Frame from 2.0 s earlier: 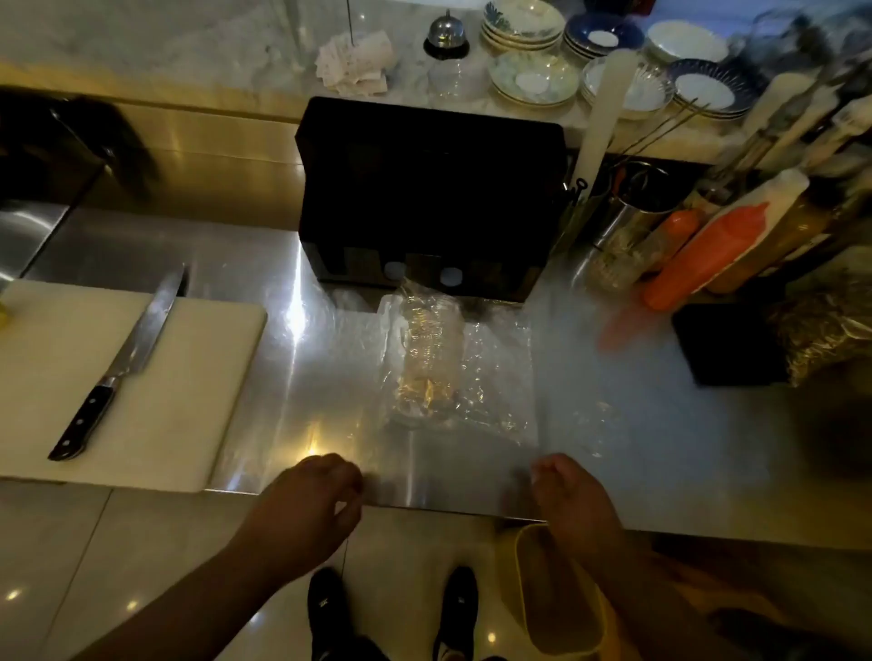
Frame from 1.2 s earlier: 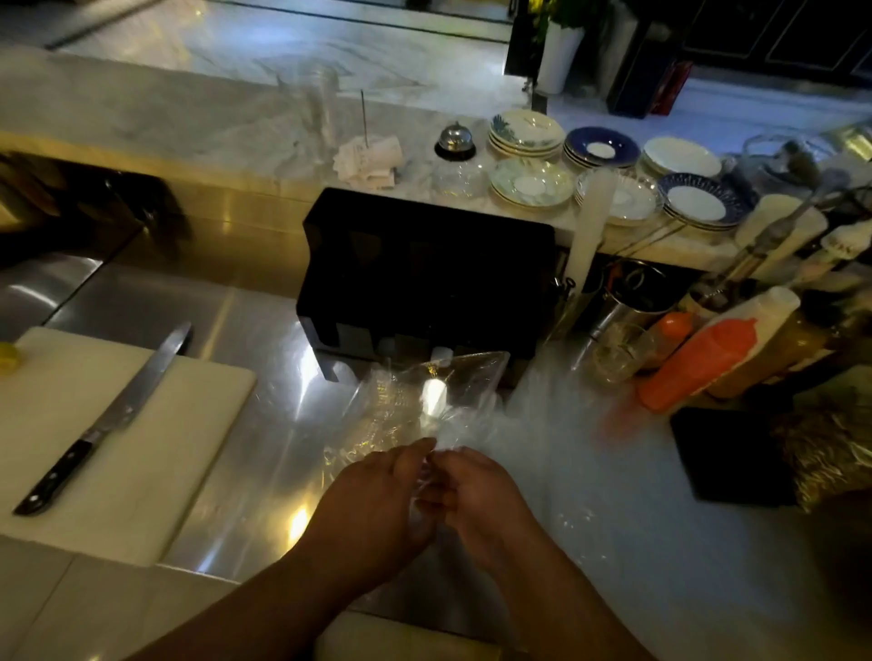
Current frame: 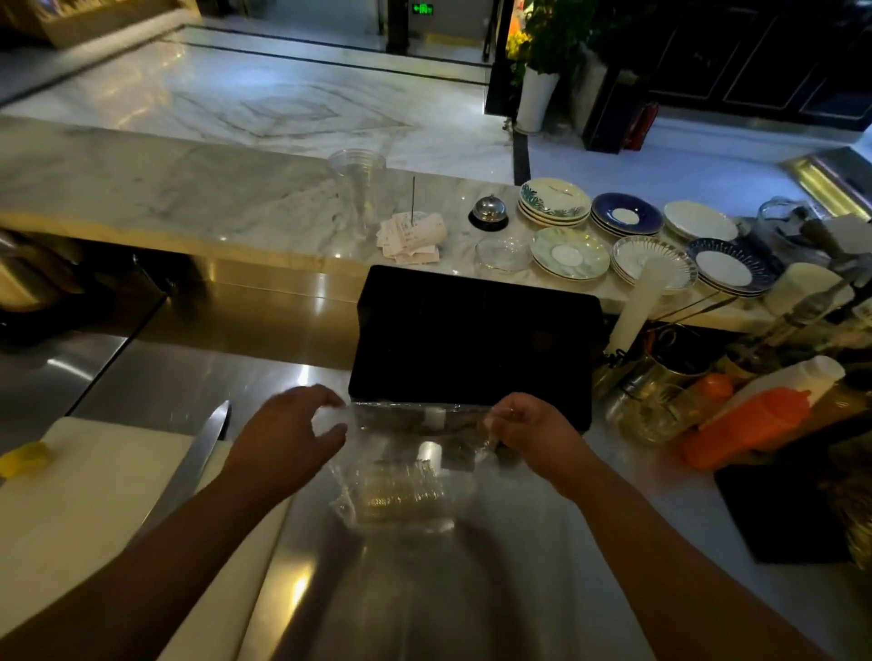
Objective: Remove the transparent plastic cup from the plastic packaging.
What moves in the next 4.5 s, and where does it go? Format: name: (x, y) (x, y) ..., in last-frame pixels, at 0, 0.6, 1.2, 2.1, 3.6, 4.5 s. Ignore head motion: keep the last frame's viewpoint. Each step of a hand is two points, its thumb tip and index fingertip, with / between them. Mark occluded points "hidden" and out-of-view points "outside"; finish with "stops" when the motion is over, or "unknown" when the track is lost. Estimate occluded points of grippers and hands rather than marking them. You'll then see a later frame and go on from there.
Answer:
clear plastic bag: (411, 466) (472, 474) (479, 470) (475, 467) (464, 472) (473, 466)
stack of clear plastic cups: (398, 493) (467, 498) (481, 499) (455, 491) (453, 511) (469, 499)
left hand: (342, 426)/(345, 409) (488, 475)/(503, 426) (506, 452)/(512, 424) (454, 451)/(456, 412) (465, 420)/(452, 432) (428, 386)/(419, 410)
right hand: (489, 422)/(489, 423) (525, 451)/(533, 455) (530, 449)/(529, 463) (542, 429)/(532, 457) (466, 439)/(469, 457) (541, 422)/(542, 447)

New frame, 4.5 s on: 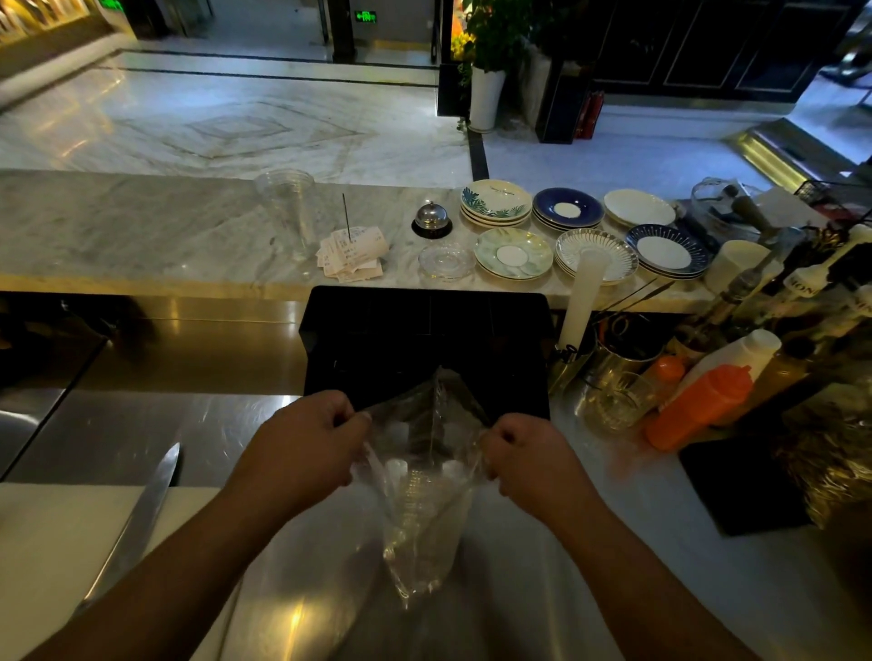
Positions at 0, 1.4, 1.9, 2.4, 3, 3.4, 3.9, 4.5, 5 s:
clear plastic bag: (426, 484) (438, 488) (426, 489) (449, 507) (446, 513) (439, 525) (438, 529) stops
stack of clear plastic cups: (426, 518) (428, 530) (419, 538) (411, 528) (414, 542) (422, 549) (425, 537) (430, 541) (423, 537)
left hand: (363, 411)/(356, 438) (407, 528)/(416, 495) (387, 432)/(373, 411) (391, 425)/(393, 420) (385, 439)/(390, 420) (385, 470)/(390, 440) (383, 475)/(391, 447) (377, 477)/(389, 447) (406, 476)/(406, 450)
right hand: (484, 434)/(488, 459) (487, 541)/(470, 523) (433, 451)/(428, 462) (467, 461)/(473, 471) (417, 514)/(411, 490) (426, 560)/(400, 487) (416, 533)/(408, 487) (444, 549)/(414, 494) unknown

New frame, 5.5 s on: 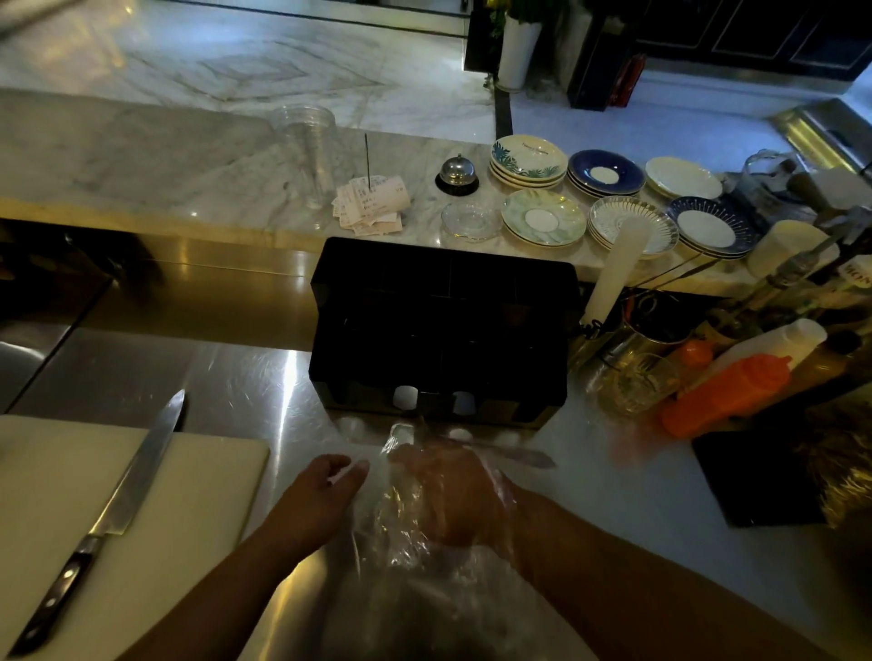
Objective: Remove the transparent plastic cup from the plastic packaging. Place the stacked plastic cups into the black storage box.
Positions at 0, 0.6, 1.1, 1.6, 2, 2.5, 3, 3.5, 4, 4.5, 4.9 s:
clear plastic bag: (436, 525) (465, 510) (443, 526) (438, 496) (439, 516) stops
stack of clear plastic cups: (420, 497) (482, 495) (528, 535) (637, 436) (471, 436) (331, 390) (317, 365) (323, 358) (341, 370) (337, 374) (331, 378)
left hand: (365, 460)/(356, 459) (393, 476)/(393, 498) (371, 485)/(369, 500) (359, 486)/(325, 482) (467, 498)/(415, 387) (324, 437)/(302, 330) (321, 406)/(293, 308) (324, 404)/(303, 324) (345, 403)/(318, 336) (350, 420)/(321, 320) (332, 412)/(315, 339)
right hand: (419, 502)/(407, 456) (481, 512)/(468, 468) (533, 575)/(513, 489) (627, 440)/(645, 391) (487, 430)/(454, 414) (363, 365)/(310, 389) (360, 339)/(318, 373) (371, 344)/(356, 328) (386, 314)/(361, 327) (343, 384)/(354, 334) (342, 383)/(354, 336)

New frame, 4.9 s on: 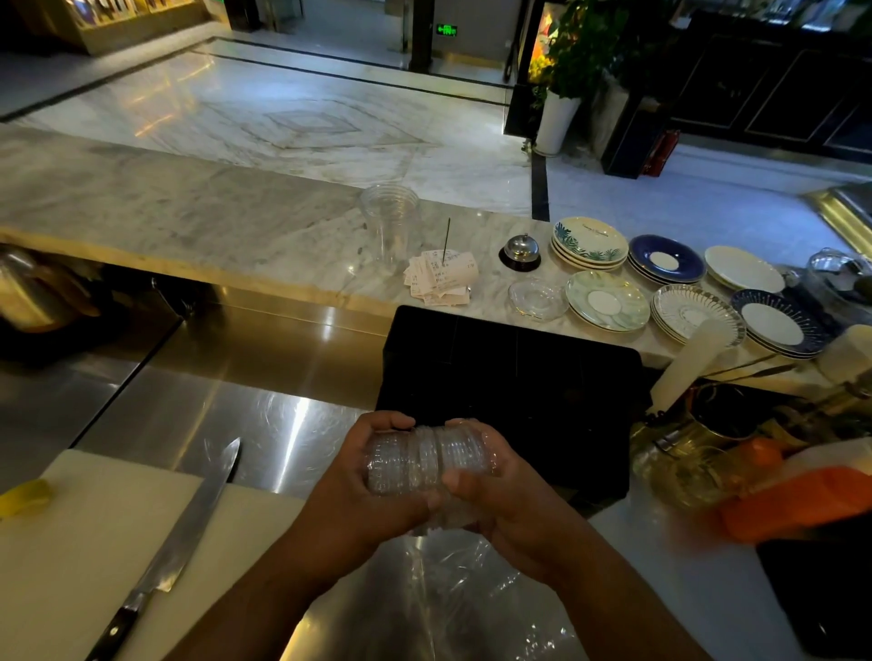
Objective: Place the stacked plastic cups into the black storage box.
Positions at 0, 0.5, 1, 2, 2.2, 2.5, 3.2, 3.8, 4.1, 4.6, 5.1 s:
stack of clear plastic cups: (425, 470) (348, 449) (304, 436) (298, 433) (300, 429) (303, 429) (307, 434) (385, 445) (385, 449) (326, 438) (297, 441)
short stack of clear plastic cups: hidden (459, 427) (391, 415) (391, 438) (393, 433) (389, 439) (388, 437) (388, 437) (388, 437) (388, 437) hidden
short stack of clear plastic cups: hidden hidden hidden hidden hidden hidden hidden hidden hidden (432, 407) (389, 425)
left hand: (429, 510)/(409, 427) (380, 485)/(360, 410) (327, 474)/(316, 401) (326, 473)/(312, 402) (328, 469)/(314, 399) (330, 466)/(315, 393) (334, 472)/(321, 397) (407, 478)/(384, 400) (405, 481)/(383, 403) (355, 462)/(343, 401) (329, 469)/(319, 411)
right hand: (440, 480)/(443, 424) (435, 428)/(457, 389) (390, 443)/(394, 377) (411, 408)/(413, 405) (407, 400)/(409, 388) (411, 437)/(406, 418) (389, 456)/(388, 460) (396, 438)/(397, 412) (389, 443)/(392, 414) (400, 426)/(428, 371) (388, 459)/(397, 389)

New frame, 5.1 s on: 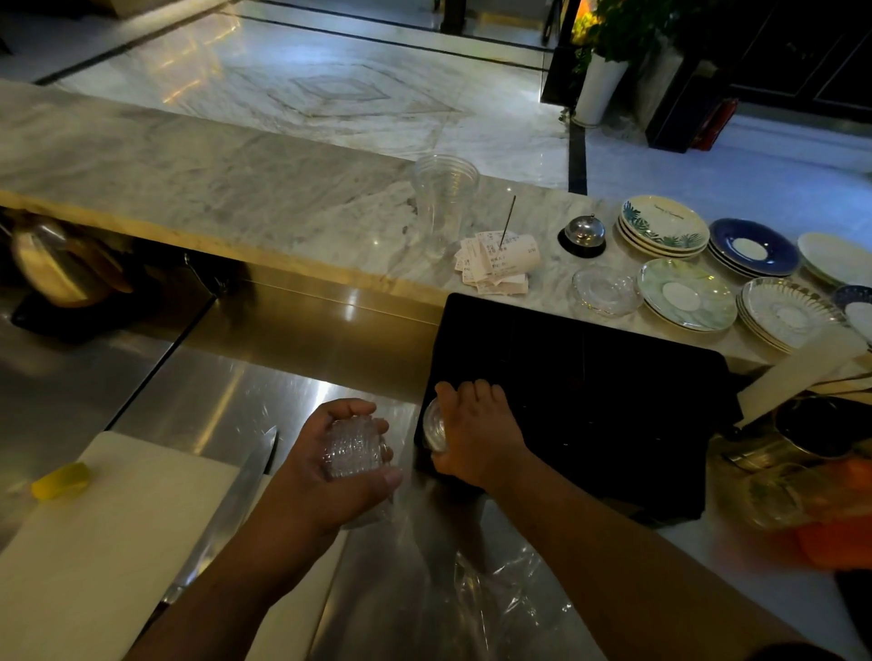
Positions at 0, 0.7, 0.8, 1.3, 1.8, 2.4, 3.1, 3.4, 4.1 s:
stack of clear plastic cups: (354, 457) (377, 448) (394, 448) (481, 464) (449, 459) (455, 452) (464, 463) (466, 461) (441, 424)
left hand: (393, 493)/(376, 421) (418, 491)/(398, 416) (434, 496)/(411, 416) (525, 537)/(497, 415) (491, 509)/(459, 408) (508, 509)/(467, 406) (505, 530)/(477, 420) (503, 528)/(477, 407) (419, 613)/(408, 577)
right hand: (436, 461)/(447, 386) (445, 444)/(450, 422) (445, 431)/(447, 422) (494, 443)/(466, 432) (505, 437)/(467, 438) (471, 435)/(463, 427) (445, 463)/(438, 436) (435, 467)/(437, 433) (436, 456)/(440, 380)

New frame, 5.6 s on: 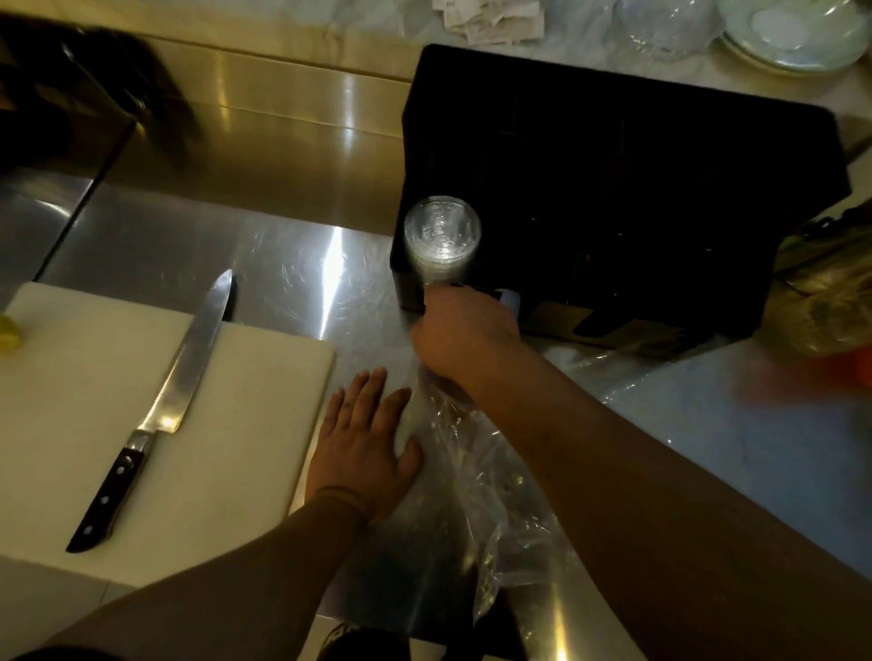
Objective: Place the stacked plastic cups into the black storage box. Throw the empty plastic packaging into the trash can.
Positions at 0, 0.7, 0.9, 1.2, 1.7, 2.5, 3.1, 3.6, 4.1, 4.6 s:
clear plastic bag: (511, 477) (511, 477) (511, 477) (511, 477) (511, 477) (511, 477) (511, 477) (511, 477) (511, 477) (626, 565)
single clear plastic lid: hidden (803, 570) (803, 570) (817, 576) (712, 428) (413, 223) (428, 226) (442, 226) stops
left hand: (415, 432)/(399, 385) (412, 436)/(397, 386) (413, 437)/(397, 387) (413, 436)/(397, 387) (416, 438)/(400, 389) (416, 443)/(401, 395) (417, 437)/(399, 390) (412, 436)/(398, 387) (437, 400)/(422, 404) (467, 456)/(500, 422)
right hand: (422, 320)/(425, 317) (774, 562)/(834, 519) (756, 572)/(825, 535) (765, 570)/(831, 531) (660, 442)/(721, 378) (408, 259)/(414, 195) (418, 251)/(431, 204) (572, 413)/(602, 354) (686, 570)/(696, 574) outside/(552, 629)

